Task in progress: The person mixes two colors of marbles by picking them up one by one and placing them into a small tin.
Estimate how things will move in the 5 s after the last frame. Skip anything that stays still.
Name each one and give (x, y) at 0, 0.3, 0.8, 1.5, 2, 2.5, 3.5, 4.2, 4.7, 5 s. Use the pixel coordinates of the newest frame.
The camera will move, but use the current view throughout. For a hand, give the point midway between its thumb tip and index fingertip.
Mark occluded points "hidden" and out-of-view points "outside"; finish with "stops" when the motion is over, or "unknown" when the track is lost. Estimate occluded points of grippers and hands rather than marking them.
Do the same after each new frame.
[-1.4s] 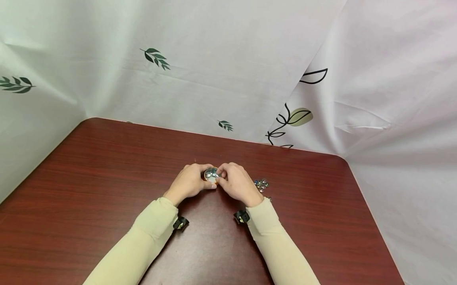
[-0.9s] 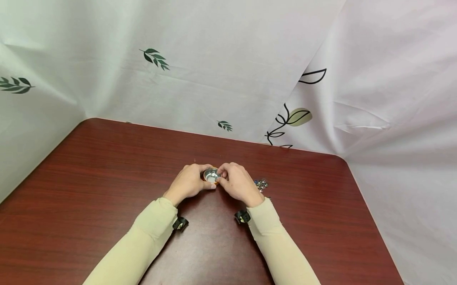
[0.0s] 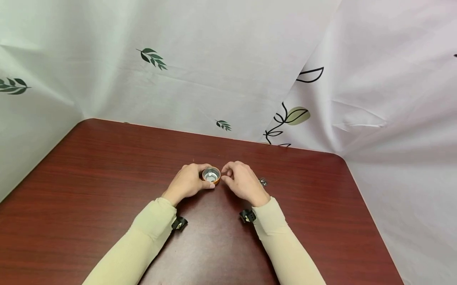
right hand: (219, 177) (222, 177) (227, 178) (232, 178) (239, 180) (244, 182) (260, 181) (265, 187) (268, 191) (269, 192)

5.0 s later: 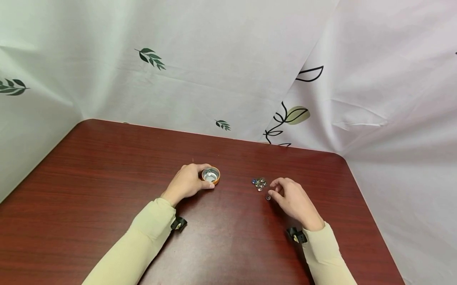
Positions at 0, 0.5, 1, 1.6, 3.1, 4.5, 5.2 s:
right hand: (268, 192) (267, 196) stops

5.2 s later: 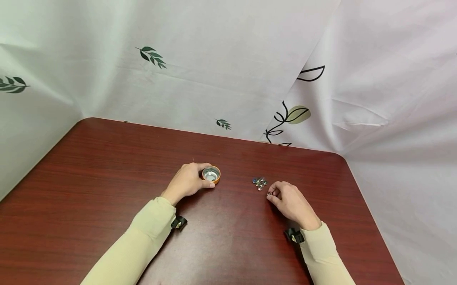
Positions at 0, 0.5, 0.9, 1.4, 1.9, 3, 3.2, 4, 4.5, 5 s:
clear glass marble: (269, 195) (270, 193) (269, 190) (266, 187) (262, 184) (256, 181) (254, 180) (247, 178) (241, 177) (235, 176)
right hand: (267, 198) (267, 196) (266, 194) (264, 191) (260, 189) (253, 184) (252, 184) (244, 182) (237, 181) (232, 180)

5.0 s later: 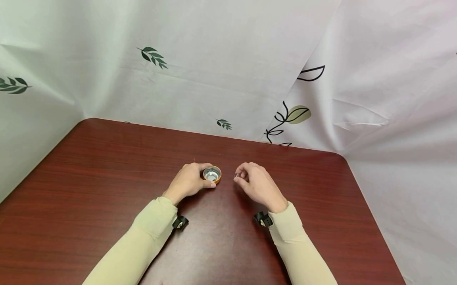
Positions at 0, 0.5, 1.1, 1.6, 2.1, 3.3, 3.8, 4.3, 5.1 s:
clear glass marble: (236, 176) (230, 174) (224, 173) (221, 172) (219, 172) (218, 173) (213, 176) hidden hidden
right hand: (233, 179) (226, 178) (219, 176) (216, 175) (214, 174) (214, 175) (214, 175) (216, 174) (226, 175)

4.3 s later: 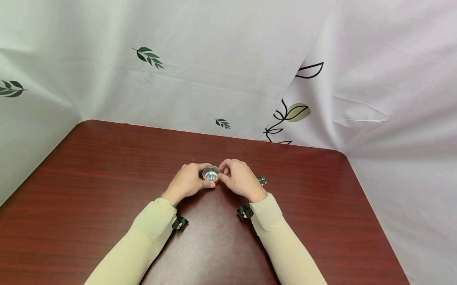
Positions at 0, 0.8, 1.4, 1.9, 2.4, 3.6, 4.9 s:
right hand: (215, 174) (226, 175) (234, 175) (241, 177) (247, 178) (260, 181) (264, 183)

